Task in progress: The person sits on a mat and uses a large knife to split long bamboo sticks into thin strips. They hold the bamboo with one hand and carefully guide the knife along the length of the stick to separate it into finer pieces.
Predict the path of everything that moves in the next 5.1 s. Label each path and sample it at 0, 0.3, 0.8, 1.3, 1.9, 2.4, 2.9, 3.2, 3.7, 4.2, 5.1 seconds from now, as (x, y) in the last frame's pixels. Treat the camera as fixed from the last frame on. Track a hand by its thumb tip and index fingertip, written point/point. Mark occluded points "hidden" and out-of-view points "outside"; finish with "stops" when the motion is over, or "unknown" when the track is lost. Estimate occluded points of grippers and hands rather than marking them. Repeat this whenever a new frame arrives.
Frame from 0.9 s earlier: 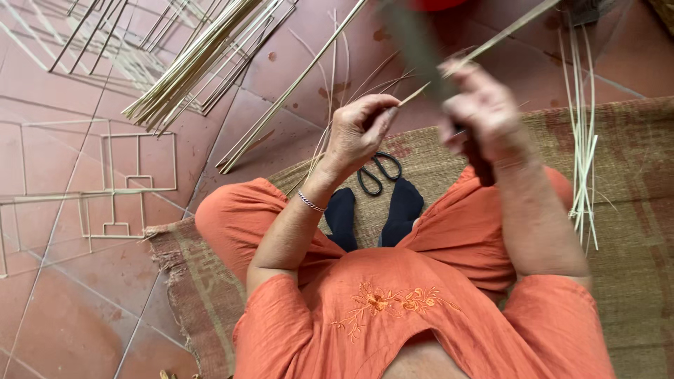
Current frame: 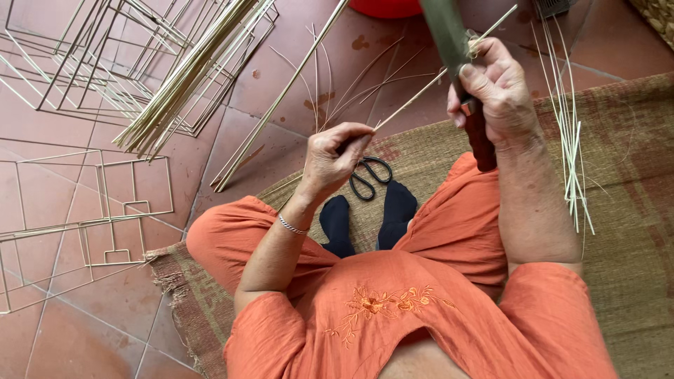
large knife with wooden handle: (461, 65) (534, 58) (403, 93) (498, 73) (400, 101) (482, 89) (540, 125) (561, 181) (567, 162) (540, 117) (531, 49)
thin bamboo strip: (442, 72) (418, 58) (448, 61) (443, 79) (420, 64) (422, 101) (481, 99) (542, 146) hidden hidden hidden
long bamboo stick: (286, 89) (286, 89) (286, 89) (286, 89) (286, 89) (286, 89) (286, 89) (286, 89) (286, 89) (252, 105) (304, 102)
bunch of thin bamboo shavings: (324, 118) (324, 118) (324, 118) (324, 118) (324, 118) (324, 118) (324, 118) (269, 143) (312, 145) (334, 143) (334, 143)
left hand: (367, 137)/(373, 130) (347, 128)/(354, 124) (383, 122)/(389, 117) (357, 134)/(363, 131) (384, 120)/(400, 121) (371, 107)/(383, 98) unknown
right hand: (469, 62)/(468, 56) (531, 27)/(520, 30) (418, 102)/(413, 93) (510, 54)/(488, 51) (419, 109)/(408, 80) (447, 87)/(460, 52) (519, 131)/(521, 128) (536, 166)/(564, 147) (550, 152)/(568, 140) (521, 86)/(551, 47) outside/(532, 39)

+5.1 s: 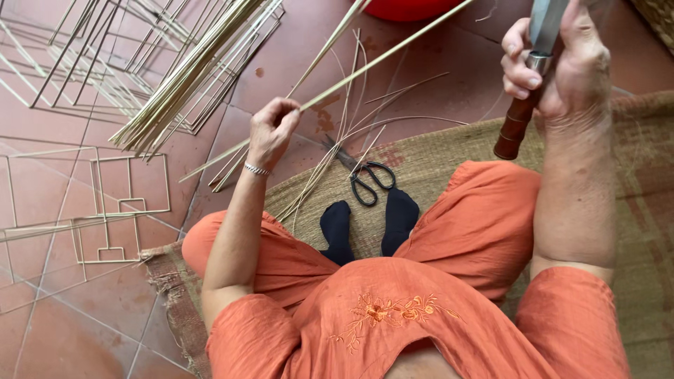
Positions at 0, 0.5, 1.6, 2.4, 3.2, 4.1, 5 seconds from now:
large knife with wooden handle: (541, 53) (534, 83) (461, 64) (484, 53) (567, 45) (492, 79) (462, 87)
long bamboo stick: (326, 93) (360, 105) (297, 61) outside (340, 95) (222, 105) (280, 157)
left hand: (296, 111)/(299, 109) (290, 131)/(294, 133) (309, 42)/(312, 38) outside (304, 110)/(300, 113) (162, 109)/(177, 104) (405, 91)/(405, 61)
right hand: (593, 4)/(543, 43) (584, 34)/(512, 28) (489, 24)/(438, 38) (513, 22)/(467, 23) (621, 12)/(571, 24) (534, 39)/(476, 33) (495, 77)/(438, 73)

